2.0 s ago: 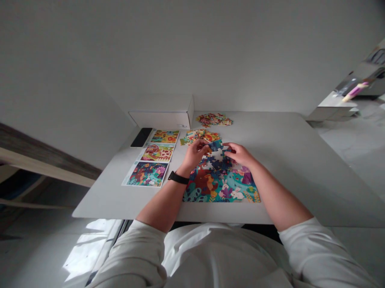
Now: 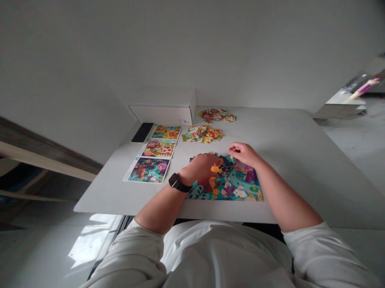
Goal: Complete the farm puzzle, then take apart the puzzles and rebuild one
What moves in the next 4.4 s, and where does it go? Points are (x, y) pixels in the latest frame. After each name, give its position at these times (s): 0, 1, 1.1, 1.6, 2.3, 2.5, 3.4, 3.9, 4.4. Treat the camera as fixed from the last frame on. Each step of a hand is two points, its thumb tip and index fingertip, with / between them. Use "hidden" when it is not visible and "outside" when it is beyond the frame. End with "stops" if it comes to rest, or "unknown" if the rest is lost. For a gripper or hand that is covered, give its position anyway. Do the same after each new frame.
left hand: (217, 176)/(217, 167) (193, 166)/(193, 156) (193, 167)/(193, 158) (192, 163)/(193, 158) (196, 163)/(198, 154) (195, 163)/(197, 155) (217, 155)/(221, 148) (218, 156)/(219, 147) (222, 162)/(224, 155)
right hand: (225, 153)/(227, 154) (248, 168)/(246, 160) (248, 167)/(247, 160) (248, 162)/(249, 158) (250, 164)/(241, 153) (250, 161)/(240, 150) (228, 155)/(224, 146) stops

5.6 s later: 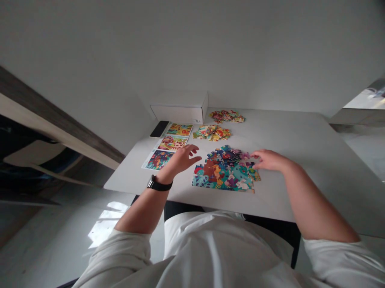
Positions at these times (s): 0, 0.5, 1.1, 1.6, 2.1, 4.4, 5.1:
left hand: (201, 157)/(199, 150) (200, 170)/(199, 163) (222, 151)/(220, 140) (201, 180)/(199, 169) (197, 180)/(198, 172) (215, 179)/(211, 168) (217, 175)/(213, 168)
right hand: (253, 166)/(250, 158) (261, 167)/(259, 160) (257, 171)/(255, 164) (251, 165)/(251, 157) (238, 166)/(235, 159) (238, 179)/(237, 170) (239, 179)/(241, 173)

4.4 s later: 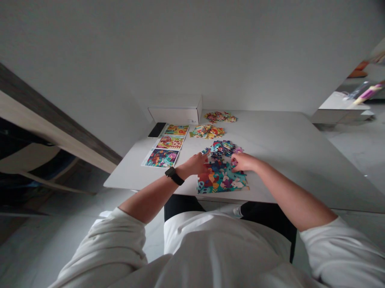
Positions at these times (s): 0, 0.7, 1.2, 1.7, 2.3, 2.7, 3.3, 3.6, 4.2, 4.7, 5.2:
dark blue and teal jigsaw puzzle: (222, 168) (223, 167) (223, 163) (226, 161) (224, 157) stops
left hand: (212, 173)/(208, 163) (213, 168)/(210, 162) (213, 160)/(213, 154) (221, 145)/(219, 142) (220, 148)/(220, 144) (222, 136)/(220, 139) (219, 142)/(215, 144) (220, 145)/(215, 149) (217, 145)/(213, 147) (219, 145)/(218, 144) (218, 162)/(218, 158)
right hand: (233, 172)/(231, 164) (234, 171)/(235, 166) (233, 165)/(236, 160) (235, 154)/(239, 151) (233, 141)/(238, 137) (231, 137)/(237, 136) (224, 134)/(229, 133) (225, 137)/(226, 133) (227, 148)/(227, 144) (222, 139)/(222, 136) (234, 159)/(233, 157)

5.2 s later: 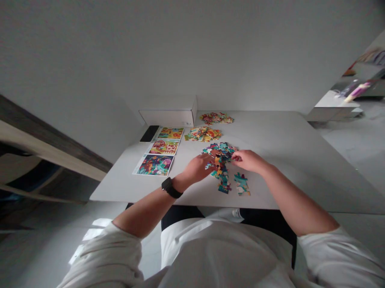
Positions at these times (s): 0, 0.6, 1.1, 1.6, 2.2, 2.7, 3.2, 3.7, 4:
left hand: (215, 167)/(215, 164) (227, 188)/(230, 184) (229, 180)/(229, 181) (226, 158)/(221, 158) (208, 156)/(205, 148) (196, 164)/(200, 154) (200, 159)/(198, 160) (193, 163)/(190, 160) (191, 160)/(192, 156)
right hand: (232, 163)/(231, 161) (246, 179)/(243, 173) (244, 165)/(247, 160) (227, 154)/(229, 152) (223, 162)/(223, 160) (241, 171)/(234, 170) (230, 175)/(229, 176) (232, 169)/(230, 166) (231, 170)/(229, 162)

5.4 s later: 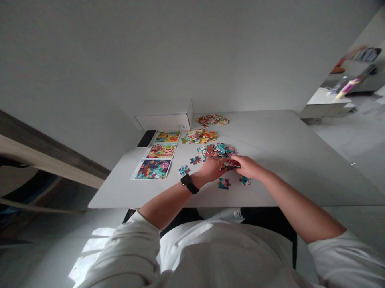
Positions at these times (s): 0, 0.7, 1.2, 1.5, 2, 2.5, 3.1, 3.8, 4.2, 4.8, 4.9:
left hand: (226, 169)/(228, 162) (208, 151)/(207, 147) (211, 166)/(213, 163) (202, 166)/(203, 164) (214, 163)/(215, 151) (190, 169)/(191, 162) (185, 173)/(186, 167) (191, 165)/(187, 161) (211, 166)/(211, 155) (211, 179)/(209, 155) (214, 177)/(213, 155)
right hand: (235, 170)/(230, 166) (219, 150)/(216, 147) (229, 166)/(224, 164) (234, 163)/(231, 162) (219, 161)/(217, 150) (237, 163)/(234, 155) (250, 182)/(245, 174) (224, 171)/(223, 167) (231, 187)/(228, 183) (222, 170)/(217, 152) (222, 172)/(217, 156)

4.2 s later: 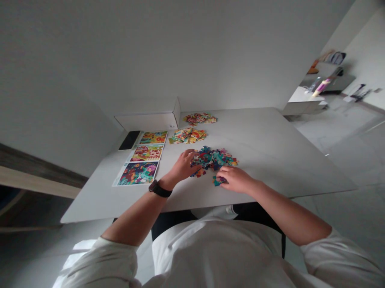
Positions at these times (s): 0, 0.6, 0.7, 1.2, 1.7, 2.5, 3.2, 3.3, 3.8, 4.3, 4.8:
dark blue and teal jigsaw puzzle: (212, 161) (205, 160) (206, 161) (214, 162) (214, 159) (230, 133) (225, 128) (224, 127) (225, 130) stops
left hand: (200, 166)/(201, 155) (202, 179)/(198, 154) (204, 177)/(202, 154) (211, 177)/(209, 153) (214, 171)/(213, 151) (229, 141)/(228, 128) (223, 133)/(224, 124) (217, 134)/(218, 128) (205, 159)/(205, 152) (202, 157)/(204, 157) (195, 149)/(197, 149)
right hand: (221, 185)/(218, 182) (211, 169)/(206, 151) (212, 171)/(206, 155) (221, 173)/(217, 153) (219, 169)/(215, 152) (231, 139)/(229, 128) (227, 137)/(225, 125) (229, 133)/(227, 122) (214, 155)/(210, 148) (214, 155)/(211, 156) (214, 157)/(211, 157)

